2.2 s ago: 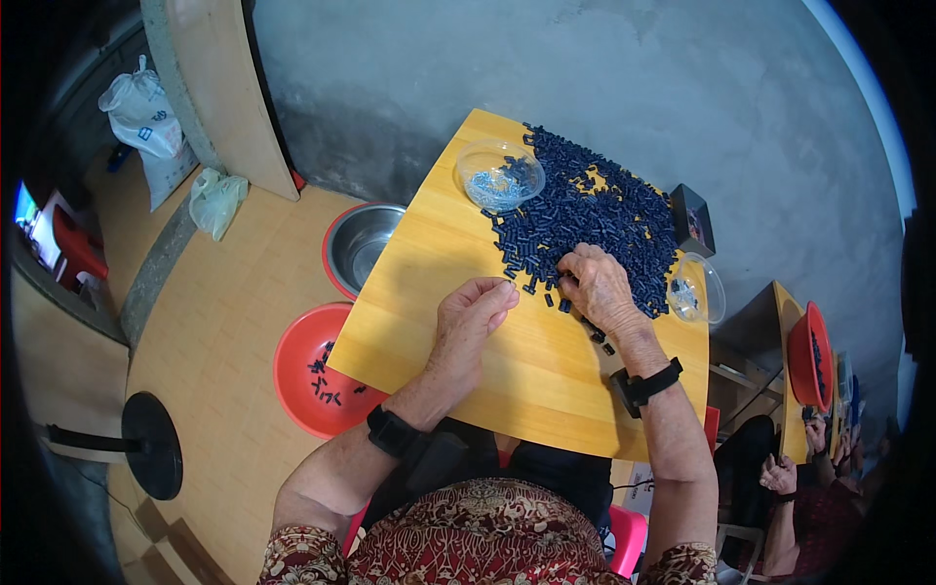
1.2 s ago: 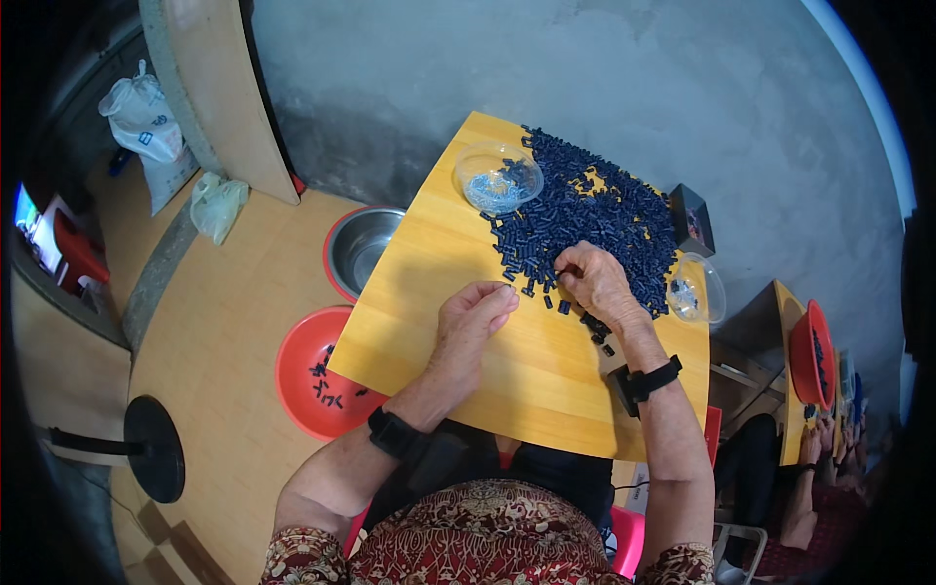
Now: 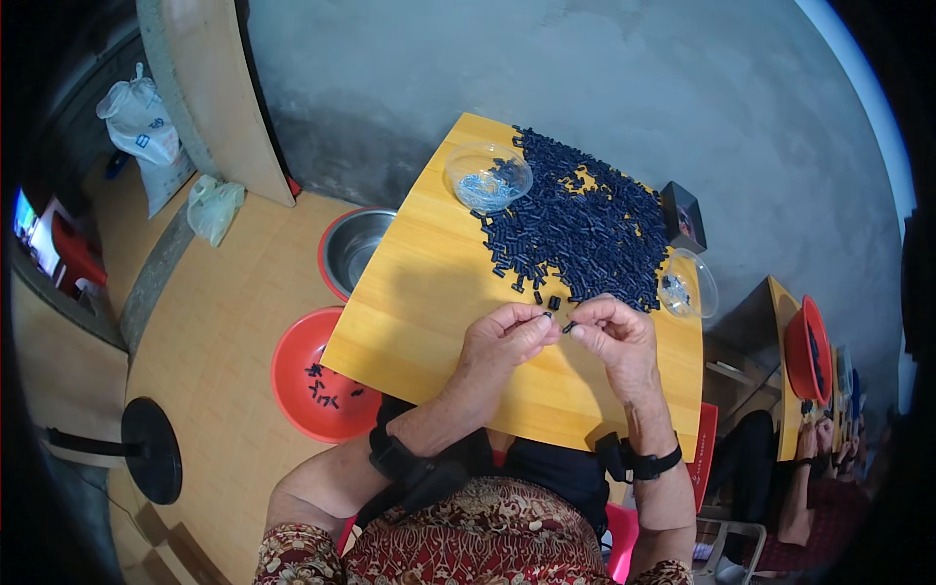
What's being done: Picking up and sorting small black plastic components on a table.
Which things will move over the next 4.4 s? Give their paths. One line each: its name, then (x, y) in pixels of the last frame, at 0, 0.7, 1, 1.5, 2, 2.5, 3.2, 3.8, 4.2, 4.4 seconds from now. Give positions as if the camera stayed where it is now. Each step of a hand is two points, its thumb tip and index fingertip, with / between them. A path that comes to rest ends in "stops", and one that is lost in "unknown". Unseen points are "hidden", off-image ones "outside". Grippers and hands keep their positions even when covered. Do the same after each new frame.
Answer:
small black plastic clip piece: (548, 313) (593, 364) (595, 375) (598, 381) (595, 384) (593, 371) (590, 382) stops
small black plastic clip piece: (569, 326) (599, 373) (610, 377) (607, 381) (598, 385) (594, 370) (592, 382) stops
left hand: (546, 321)/(551, 321) (587, 374)/(591, 361) (590, 383)/(596, 372) (593, 392)/(597, 381) (587, 391)/(591, 384) (583, 376)/(590, 376) (584, 386)/(589, 384) stops
right hand: (571, 335)/(573, 319) (596, 386)/(604, 377) (613, 387)/(622, 376) (612, 389)/(620, 380) (606, 394)/(612, 389) (584, 392)/(604, 366) (582, 396)/(598, 376) (599, 389)/(601, 382) (592, 397)/(604, 386) (584, 401)/(602, 378)

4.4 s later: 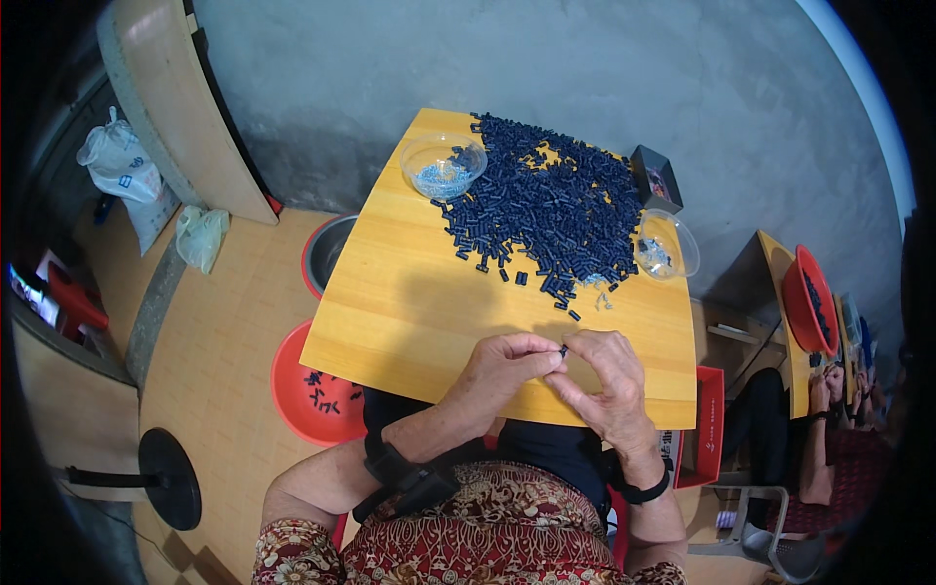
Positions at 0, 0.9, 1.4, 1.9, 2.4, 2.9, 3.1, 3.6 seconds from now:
small black plastic clip piece: (563, 350) (563, 356) (564, 362) (451, 331) (359, 301) (292, 278) hidden hidden
left hand: (555, 358)/(561, 358) (559, 366)/(565, 372) (551, 370)/(558, 378) (548, 375)/(553, 385) (550, 356)/(556, 363) (288, 282)/(292, 283) (303, 324)/(308, 322) (288, 283)/(294, 273)
right hand: (559, 372)/(572, 346) (561, 373)/(575, 352) (560, 375)/(577, 369) (555, 382)/(568, 378) (548, 374)/(560, 361) (591, 353)/(591, 343) (593, 349)/(593, 341) (616, 328)/(615, 318)

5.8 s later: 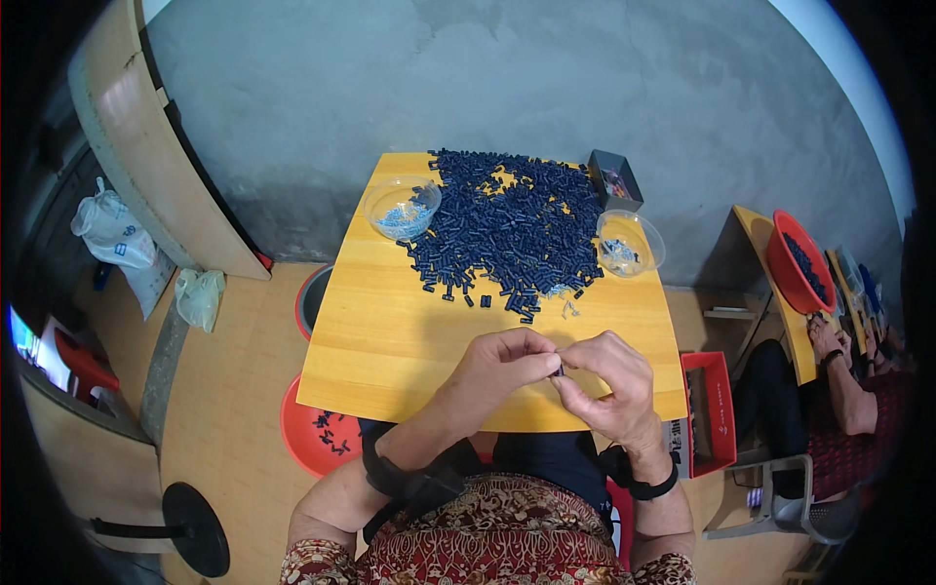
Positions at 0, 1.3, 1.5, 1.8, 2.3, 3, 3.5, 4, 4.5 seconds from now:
small black plastic clip piece: (557, 371) (538, 346) (536, 342) hidden hidden hidden (558, 357) (559, 368) (560, 360)
left hand: (550, 361)/(555, 357) (540, 360)/(548, 358) (531, 348)/(537, 348) (506, 323)/(514, 323) (509, 325)/(515, 329) (512, 332)/(517, 332) (551, 366)/(554, 359) (552, 373)/(548, 366) (554, 367)/(558, 362)
right hand: (564, 374)/(568, 358) (554, 371)/(560, 358) (569, 360)/(575, 332) (610, 308)/(609, 302) (570, 316)/(571, 311) (567, 335)/(566, 335) (570, 360)/(569, 355) (570, 367)/(573, 364) (579, 365)/(579, 350)

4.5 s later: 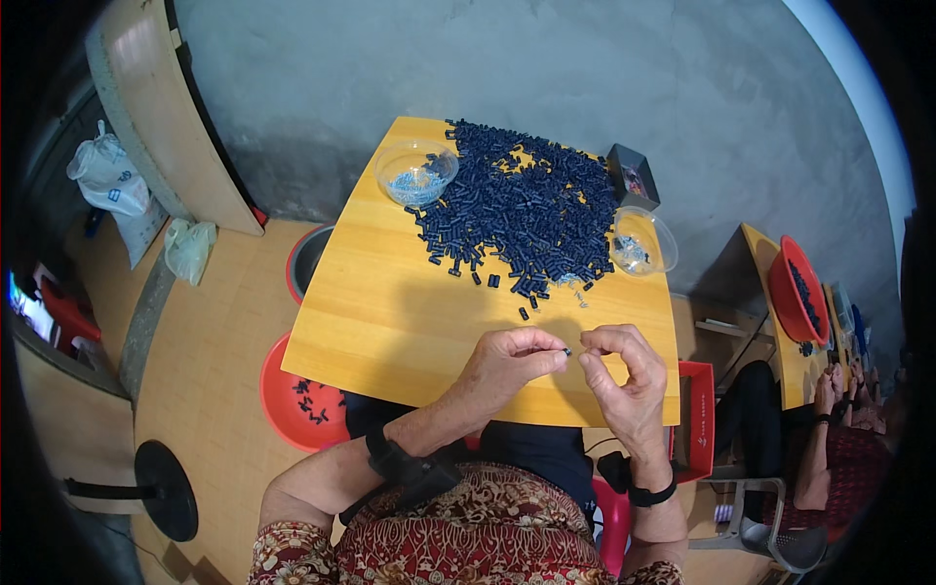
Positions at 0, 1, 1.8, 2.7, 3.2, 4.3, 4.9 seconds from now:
left hand: (561, 359)/(564, 354) (556, 356)/(562, 356) (552, 356)/(558, 362) (554, 366)/(557, 370) (543, 345)/(548, 348) stops
right hand: (588, 360)/(591, 344) (565, 368)/(574, 350) (562, 370)/(573, 359) (556, 371)/(569, 366) (556, 360)/(566, 352) (561, 357)/(565, 339) (561, 361)/(567, 340)

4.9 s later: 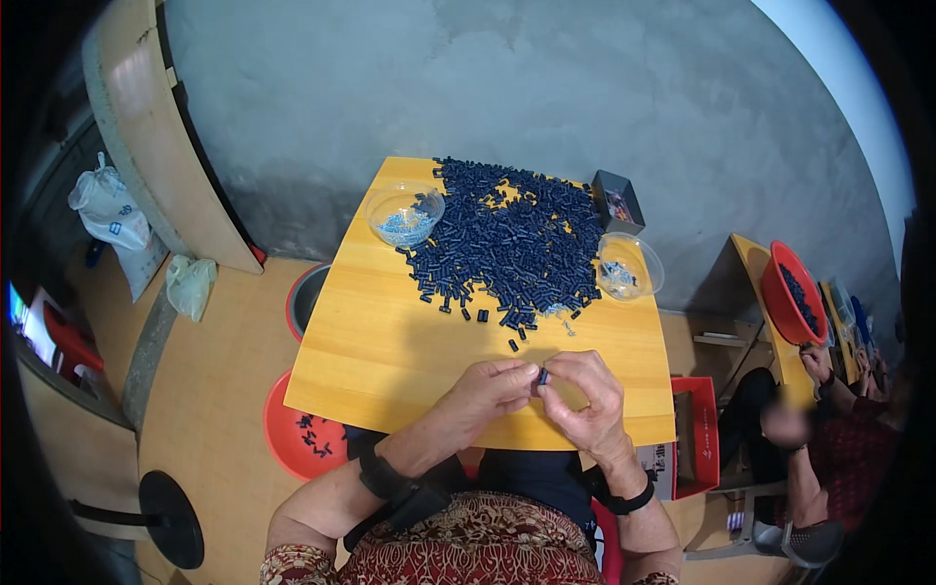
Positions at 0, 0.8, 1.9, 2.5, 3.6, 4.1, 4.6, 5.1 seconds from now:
small black plastic clip piece: (543, 377) (511, 345) (439, 341) (441, 346) (445, 345) (496, 333) (538, 348) (542, 357)
small black plastic clip piece: hidden hidden hidden hidden (483, 294) (511, 322) (546, 359) (548, 363)
left hand: (536, 375)/(543, 377) (514, 358)/(520, 361) (430, 343)/(439, 345) (432, 348)/(441, 349) (439, 349)/(448, 351) (490, 339)/(497, 335) (534, 358)/(537, 347) (537, 365)/(538, 354)
right hand: (549, 389)/(553, 368) (558, 367)/(564, 349) (536, 325)/(537, 319) (543, 375)/(532, 367) (489, 298)/(491, 296) (508, 355)/(507, 345) (549, 366)/(556, 355) (553, 369)/(551, 363)

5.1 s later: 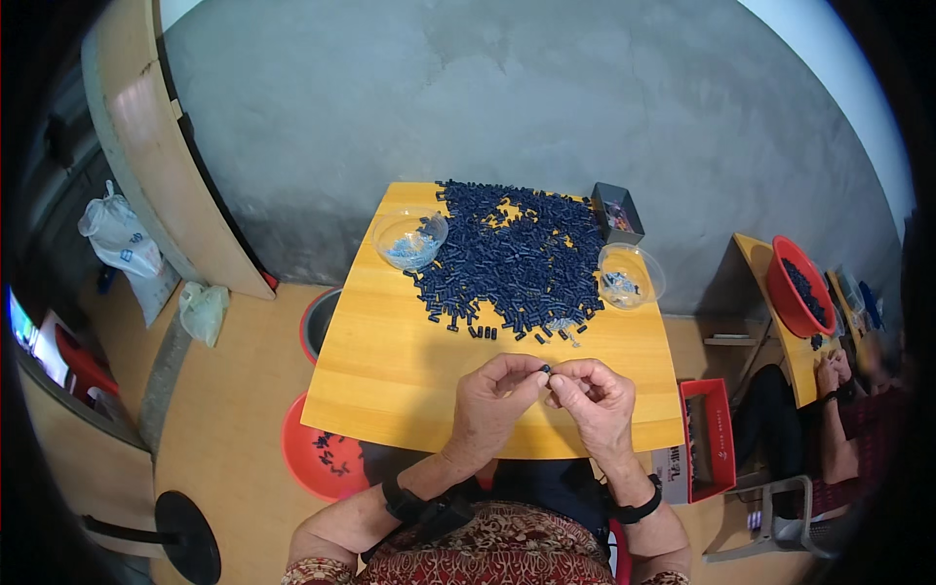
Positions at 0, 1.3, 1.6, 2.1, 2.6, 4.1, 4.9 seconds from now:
small black plastic clip piece: (546, 369) (561, 387) (562, 392) (557, 395) (553, 375) (553, 384) (555, 384)
small black plastic clip piece: (551, 374) (569, 385) (567, 390) (560, 395) (555, 375) (554, 384) (556, 384)
left hand: (540, 377)/(541, 366) (553, 397)/(556, 387) (555, 399)/(558, 391) (551, 401)/(556, 396) (544, 384)/(551, 383) (550, 389)/(559, 391) (548, 394)/(555, 395)
right hand: (556, 380)/(554, 374) (580, 390)/(584, 386) (578, 393)/(583, 393) (569, 398)/(570, 397) (549, 396)/(559, 369) (551, 400)/(557, 372) (552, 402)/(561, 383)

